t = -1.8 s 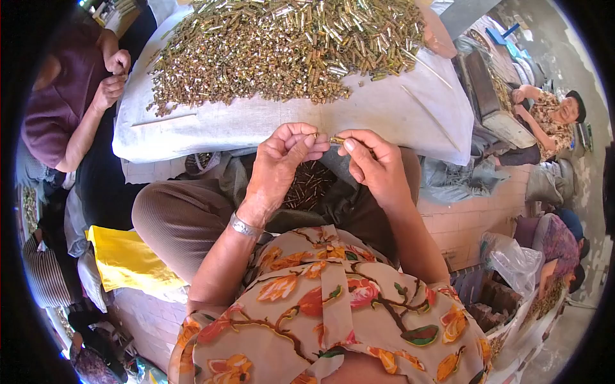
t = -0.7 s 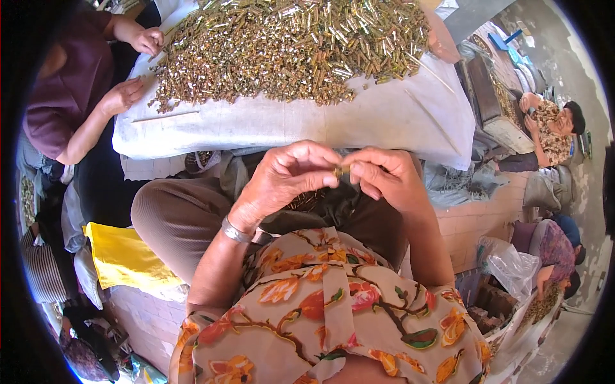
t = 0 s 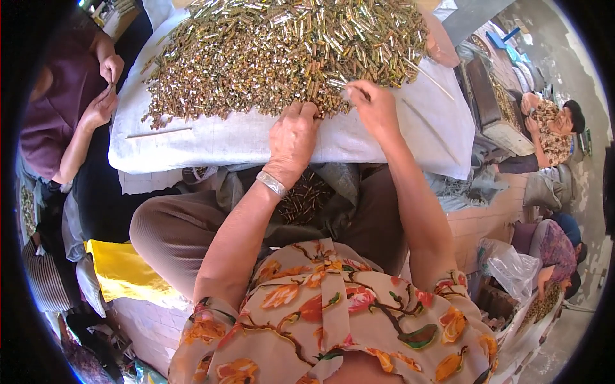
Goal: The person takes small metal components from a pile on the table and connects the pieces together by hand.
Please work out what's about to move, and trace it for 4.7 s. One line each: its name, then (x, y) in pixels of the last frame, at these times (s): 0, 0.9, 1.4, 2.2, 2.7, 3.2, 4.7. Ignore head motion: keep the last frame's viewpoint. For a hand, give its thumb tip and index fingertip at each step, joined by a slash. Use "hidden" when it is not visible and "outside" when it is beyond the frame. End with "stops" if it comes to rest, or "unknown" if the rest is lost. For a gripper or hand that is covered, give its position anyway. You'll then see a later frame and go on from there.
brass metal sleeve: (338, 84) (332, 161) (328, 173) (328, 183) (325, 197) hidden hidden
small brass cone nut: hidden (313, 157) (318, 169) hidden hidden hidden hidden
left hand: (319, 122)/(313, 114) (307, 162)/(308, 147) (313, 176)/(311, 160) (314, 188)/(316, 172) (319, 196)/(325, 187) (284, 118)/(284, 116) (316, 180)/(313, 166)
right hand: (349, 91)/(350, 89) (343, 170)/(336, 158) (341, 179)/(337, 166) (343, 182)/(336, 174) (335, 195)/(324, 201) (331, 97)/(315, 87) (339, 183)/(336, 171)

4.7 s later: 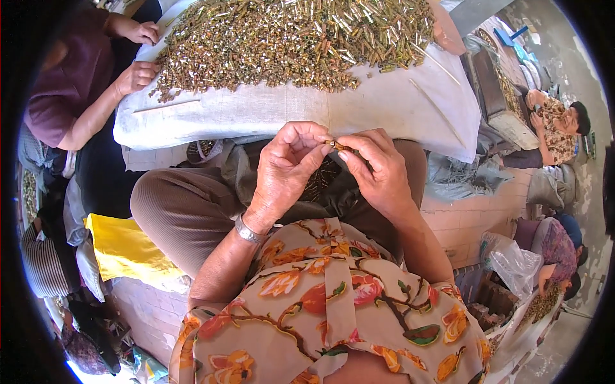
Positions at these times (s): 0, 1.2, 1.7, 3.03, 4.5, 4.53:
brass metal sleeve: hidden hidden hidden (345, 107) (344, 140) (342, 141)
left hand: (324, 148)/(322, 133) (322, 147)/(320, 133) (326, 149)/(336, 146) (315, 114)/(316, 107) (332, 138)/(337, 136) (329, 138)/(334, 137)
right hand: (348, 151)/(346, 137) (351, 146)/(345, 140) (352, 148)/(338, 152) (346, 105)/(346, 99) (357, 138)/(350, 133) (356, 137)/(349, 134)

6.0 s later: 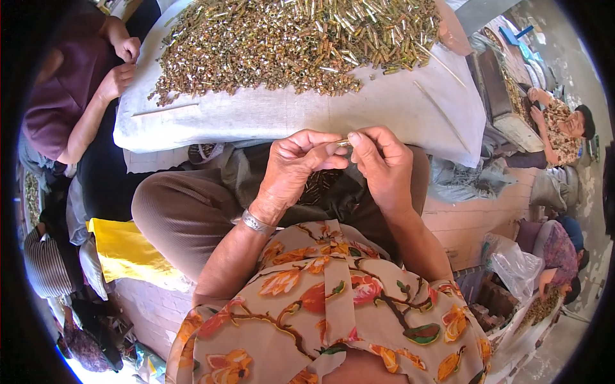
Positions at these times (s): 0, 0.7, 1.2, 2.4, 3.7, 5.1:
left hand: (325, 144)/(333, 138) (326, 149)/(333, 141) (332, 155)/(337, 146) (309, 89)/(314, 84) (330, 144)/(322, 125) (335, 94)/(342, 80)
right hand: (362, 135)/(359, 139) (361, 152)/(358, 143) (359, 155)/(355, 147) (340, 72)/(337, 66) (359, 147)/(361, 136) (353, 146)/(338, 141)

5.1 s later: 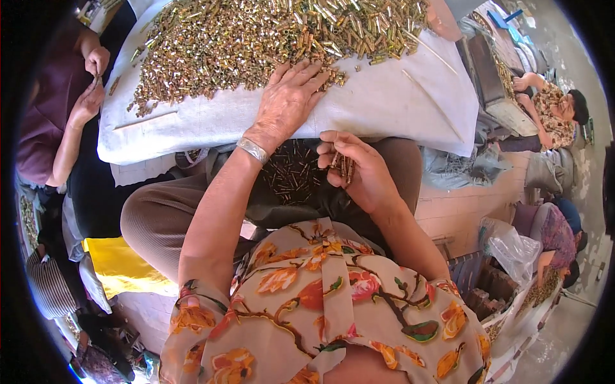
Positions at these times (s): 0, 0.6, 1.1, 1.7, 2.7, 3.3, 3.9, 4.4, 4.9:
brass metal sleeve: hidden hidden hidden hidden hidden hidden (344, 125) (339, 138) (334, 178)
small brass cone nut: hidden hidden hidden hidden hidden hidden (311, 131) (324, 139) hidden
left hand: (320, 88)/(326, 73) (336, 93)/(346, 74) (345, 136)/(346, 100) (338, 96)/(341, 80) (309, 108)/(305, 99) (295, 112)/(297, 101) (305, 136)/(310, 124) (316, 148)/(317, 135) (321, 184)/(323, 172)
right hand: (342, 143)/(325, 139) (335, 141)/(319, 141) (340, 137)/(327, 148) (374, 78)/(373, 67) (332, 83)/(323, 69) (317, 73)/(311, 64) (347, 127)/(348, 111) (347, 144)/(348, 126) (346, 174)/(336, 169)

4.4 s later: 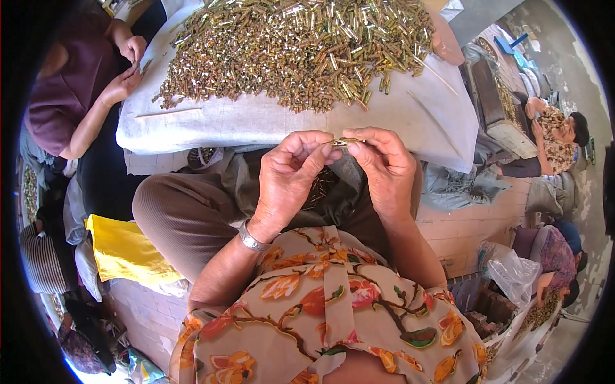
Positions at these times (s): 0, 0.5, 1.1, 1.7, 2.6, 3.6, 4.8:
brass metal sleeve: (349, 141) (342, 176) (338, 159) (338, 160) hidden hidden hidden
brass metal sleeve: hidden hidden hidden hidden (361, 102) (343, 147) (333, 181)
left hand: (328, 149)/(329, 139) (330, 180)/(332, 170) (328, 160)/(331, 158) (328, 160)/(324, 157) (316, 115)/(316, 106) (323, 153)/(328, 142) (323, 186)/(326, 175)
right hand: (356, 146)/(357, 132) (353, 174)/(344, 169) (350, 161)/(342, 157) (351, 157)/(347, 152) (360, 109)/(363, 98) (352, 154)/(355, 143) (346, 182)/(337, 177)

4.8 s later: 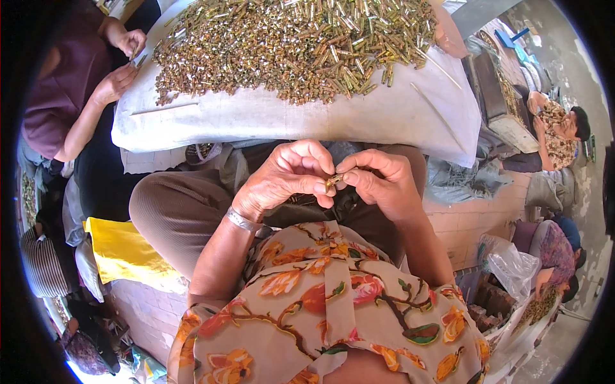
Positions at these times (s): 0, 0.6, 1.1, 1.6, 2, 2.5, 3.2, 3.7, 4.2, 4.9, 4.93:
brass metal sleeve: (335, 179) (330, 161) (322, 159) (325, 155) (325, 155) (326, 154) (322, 162) (326, 162) (344, 147) hidden hidden
left hand: (326, 184)/(328, 172) (314, 160)/(323, 158) (307, 158)/(322, 143) (309, 153)/(315, 152) (308, 153)/(314, 153) (310, 151)/(316, 149) (303, 161)/(312, 160) (312, 160)/(319, 155) (334, 151)/(338, 143) (326, 110)/(324, 100) (327, 109)/(324, 99)
right hand: (349, 179)/(340, 174) (346, 160)/(335, 158) (340, 158)/(331, 160) (341, 149)/(333, 153) (340, 148)/(331, 154) (339, 156)/(335, 151) (334, 156)/(327, 162) (341, 154)/(332, 163) (358, 144)/(349, 144) (382, 98)/(382, 91) (380, 96)/(380, 89)

